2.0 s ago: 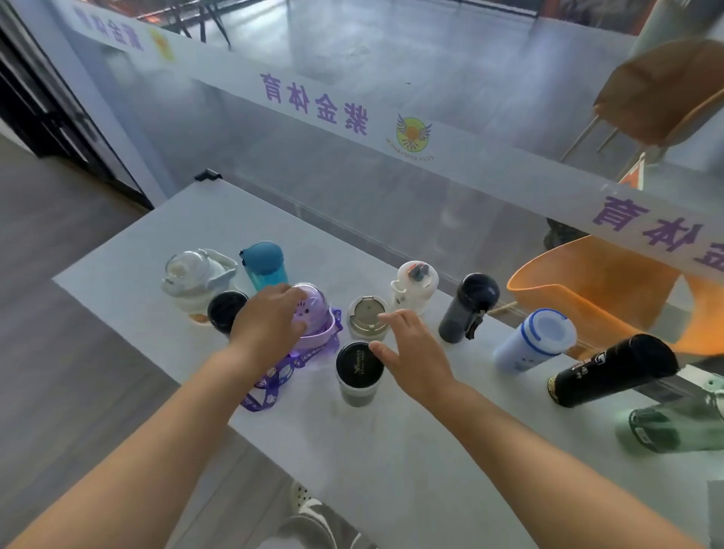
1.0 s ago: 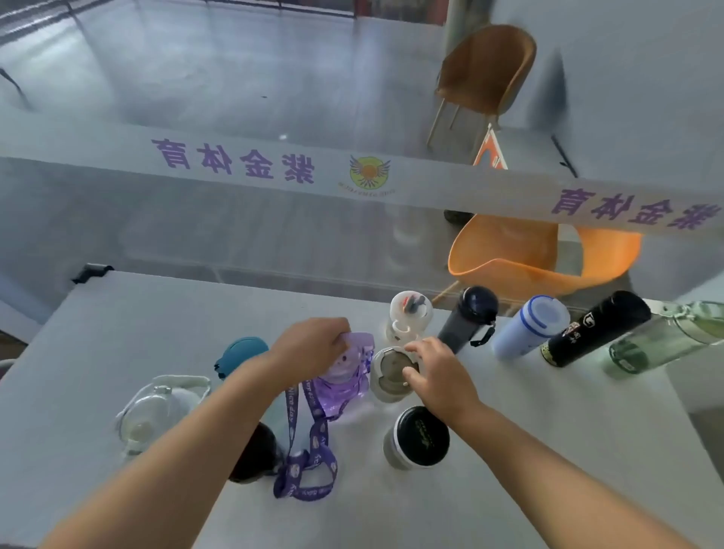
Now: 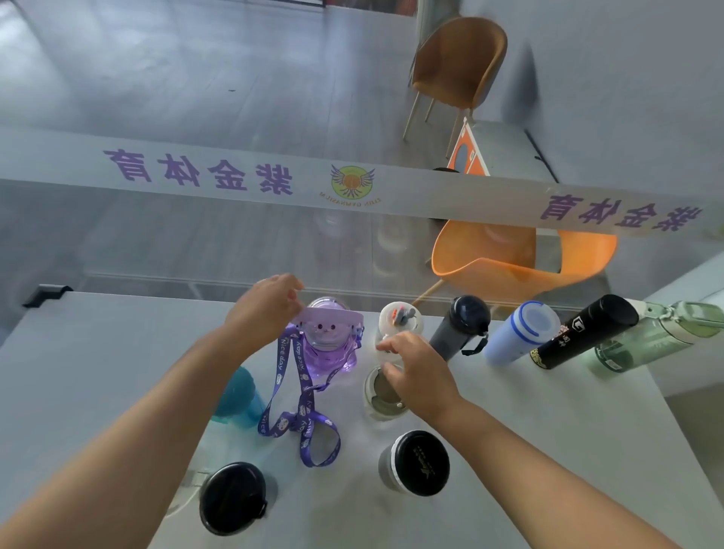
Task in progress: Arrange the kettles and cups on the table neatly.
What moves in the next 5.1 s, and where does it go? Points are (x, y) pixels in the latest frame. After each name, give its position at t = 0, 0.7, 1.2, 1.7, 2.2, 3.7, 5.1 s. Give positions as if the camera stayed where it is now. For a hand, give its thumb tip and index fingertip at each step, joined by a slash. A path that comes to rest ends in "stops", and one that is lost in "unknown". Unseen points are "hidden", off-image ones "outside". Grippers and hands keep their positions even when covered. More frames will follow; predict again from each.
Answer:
teal bottle: (239, 398) (239, 398) (233, 378) (253, 323) (251, 319) stops
large white jug bottle: (187, 489) (187, 489) (187, 489) (187, 489) (187, 489) (146, 385) (165, 326)
small white cartoon bottle: (398, 323) (398, 323) (384, 330) (395, 327) stops
left hand: (294, 299)/(300, 286) (249, 337)/(248, 320) (231, 390)/(240, 343) (251, 333)/(245, 288) (253, 336)/(231, 279) (120, 415)/(103, 350) (217, 480)/(234, 397)
right hand: (385, 361)/(378, 344) (356, 290)/(348, 265) (367, 341)/(371, 309) (371, 365)/(380, 336) (349, 395)/(367, 350) (265, 381)/(266, 358) (281, 407)/(278, 388)

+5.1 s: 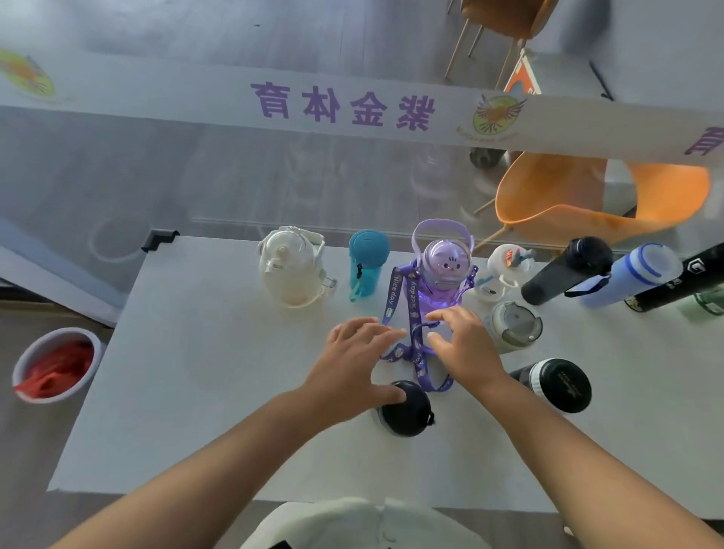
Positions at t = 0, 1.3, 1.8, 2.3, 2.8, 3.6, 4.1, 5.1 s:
dark gray tumbler with black lid: (404, 409) (220, 267) (228, 258) (214, 271) stops
clear bottle with gray lid: (510, 327) (510, 327) (510, 327) (510, 327) (499, 331) (550, 323) (612, 322) (590, 277)
dark bottle with black strap lid: (568, 271) (568, 271) (568, 271) (568, 271) (568, 271) (568, 271) (574, 271) (544, 267)
left hand: (408, 391)/(408, 324) (212, 267)/(185, 235) (219, 251)/(190, 223) (255, 242)/(228, 201) (378, 265)/(368, 220) (497, 283)/(490, 243) (603, 277)/(621, 233) (576, 264)/(590, 234)
right hand: (433, 335)/(427, 320) (321, 301)/(317, 285) (326, 295)/(324, 279) (359, 305)/(355, 290) (487, 312)/(499, 287) (563, 334)/(568, 301) (632, 330)/(642, 301) (620, 289)/(607, 255)

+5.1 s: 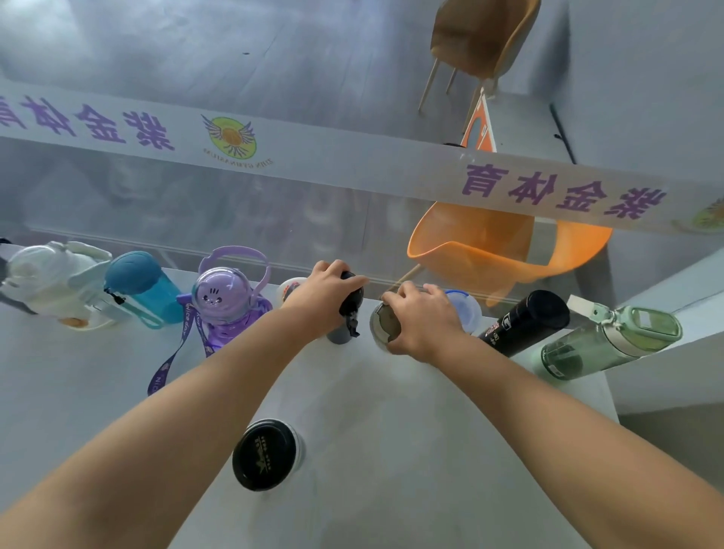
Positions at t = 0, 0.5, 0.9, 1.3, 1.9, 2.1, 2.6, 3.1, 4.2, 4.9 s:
black thermos with white band: (268, 454) (268, 454) (268, 454) (268, 454) (268, 454) (268, 454) (268, 454) (268, 454) (346, 443) (490, 363)
pale blue bottle with blue ring: (463, 310) (463, 310) (443, 319) (451, 317) (451, 317) (451, 317) (451, 317) (451, 317) (451, 317) (459, 323)
tall black thermos: (524, 324) (524, 324) (524, 324) (497, 340) (527, 330) (540, 330) (551, 322) stops
light green bottle: (609, 343) (609, 343) (609, 343) (609, 343) (587, 343) (590, 342) (591, 342) (613, 340) stops
left hand: (343, 307)/(366, 275) (352, 312)/(373, 273) (384, 347)/(406, 282) (479, 346)/(493, 281) (551, 328)/(573, 300) (561, 329)/(586, 299) (544, 334)/(576, 272) (360, 343)/(366, 291) (309, 395)/(326, 347) (464, 346)/(480, 287)
right hand: (388, 341)/(388, 300) (384, 332)/(389, 289) (434, 331)/(444, 276) (513, 316)/(520, 286) (603, 346)/(634, 305) (608, 342)/(638, 303) (603, 345)/(639, 304) (488, 336)/(499, 294) (321, 481)/(348, 409) (492, 383)/(516, 335)

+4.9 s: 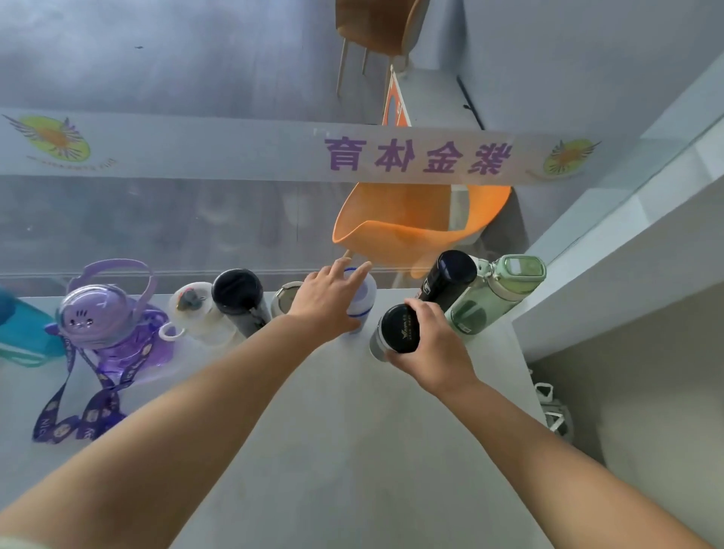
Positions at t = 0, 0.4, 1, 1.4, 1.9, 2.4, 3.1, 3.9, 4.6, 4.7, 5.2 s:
purple bottle with lanyard: (112, 328) (112, 328) (112, 328) (112, 328) (112, 328) (112, 328) (112, 328) (122, 327) (111, 327) (108, 329) (93, 331)
teal bottle: (23, 331) (23, 331) (23, 331) (23, 331) (23, 331) (23, 331) (23, 331) (23, 331) (23, 331) (23, 331) (7, 318)
clear bottle with gray lid: (286, 302) (286, 302) (301, 311) (301, 304) (290, 298) stops
black thermos with white band: (396, 332) (386, 314) (383, 299) (378, 306) (401, 298) stops
dark bottle with black strap lid: (242, 301) (242, 301) (242, 301) (242, 301) (241, 309) (223, 300) stops
pale blue bottle with blue ring: (358, 299) (345, 294) (341, 294) (341, 294) (331, 296) stops
small white cartoon bottle: (199, 312) (199, 312) (199, 312) (199, 312) (199, 312) (195, 314) (188, 316) (148, 313) (94, 320) (87, 322) (22, 325)
left hand: (360, 320)/(368, 259) (336, 310)/(354, 266) (301, 307)/(302, 283) (296, 323)/(302, 254) (236, 306)/(252, 268) (212, 332)/(196, 251) (161, 321)/(182, 290) (112, 342)/(115, 271) (78, 334)/(93, 278) (78, 334)/(92, 273) outside
right hand: (385, 351)/(404, 300) (400, 338)/(392, 290) (389, 301)/(387, 259) (368, 312)/(362, 248) (330, 308)/(317, 258) (323, 313)/(313, 258) (210, 318)/(201, 258) (176, 330)/(185, 262) (156, 323)/(126, 272) (162, 322)/(126, 273) (144, 324)/(130, 284)

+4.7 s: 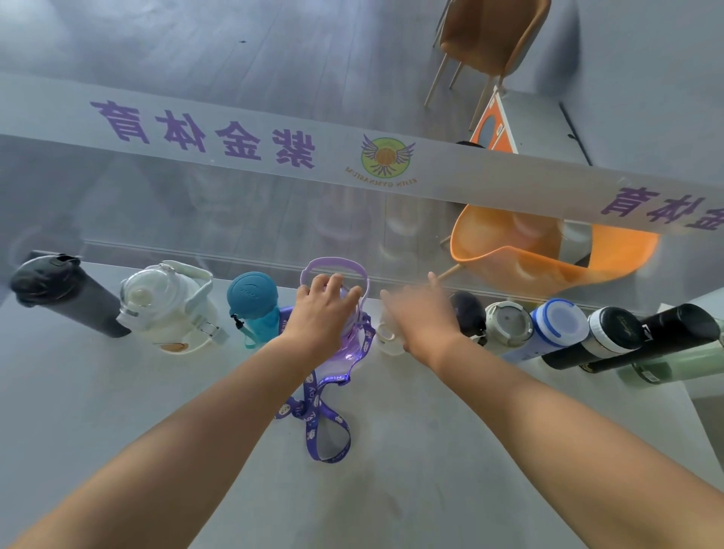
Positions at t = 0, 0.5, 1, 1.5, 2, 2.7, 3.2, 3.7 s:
large white jug bottle: (170, 307) (170, 307) (170, 307) (181, 307) (192, 299) (175, 298) stops
dark gray tumbler with black lid: (68, 294) (68, 294) (68, 294) (68, 294) (68, 294) (86, 300) (90, 288) (22, 275)
small white cartoon bottle: (394, 331) (377, 331) (352, 320) stops
left hand: (342, 333)/(360, 280) (264, 325)/(269, 262) (254, 314)/(258, 263) (170, 322)/(157, 256) (180, 302)/(170, 251) (68, 294)/(44, 246) (74, 284)/(60, 247) (99, 288)/(85, 243)
right hand: (408, 333)/(382, 283) (391, 332)/(377, 292) (384, 338)/(367, 275) (347, 317)/(331, 272) (332, 307)/(316, 268) (284, 301)/(269, 264) (290, 302)/(276, 267) (313, 323)/(300, 289)

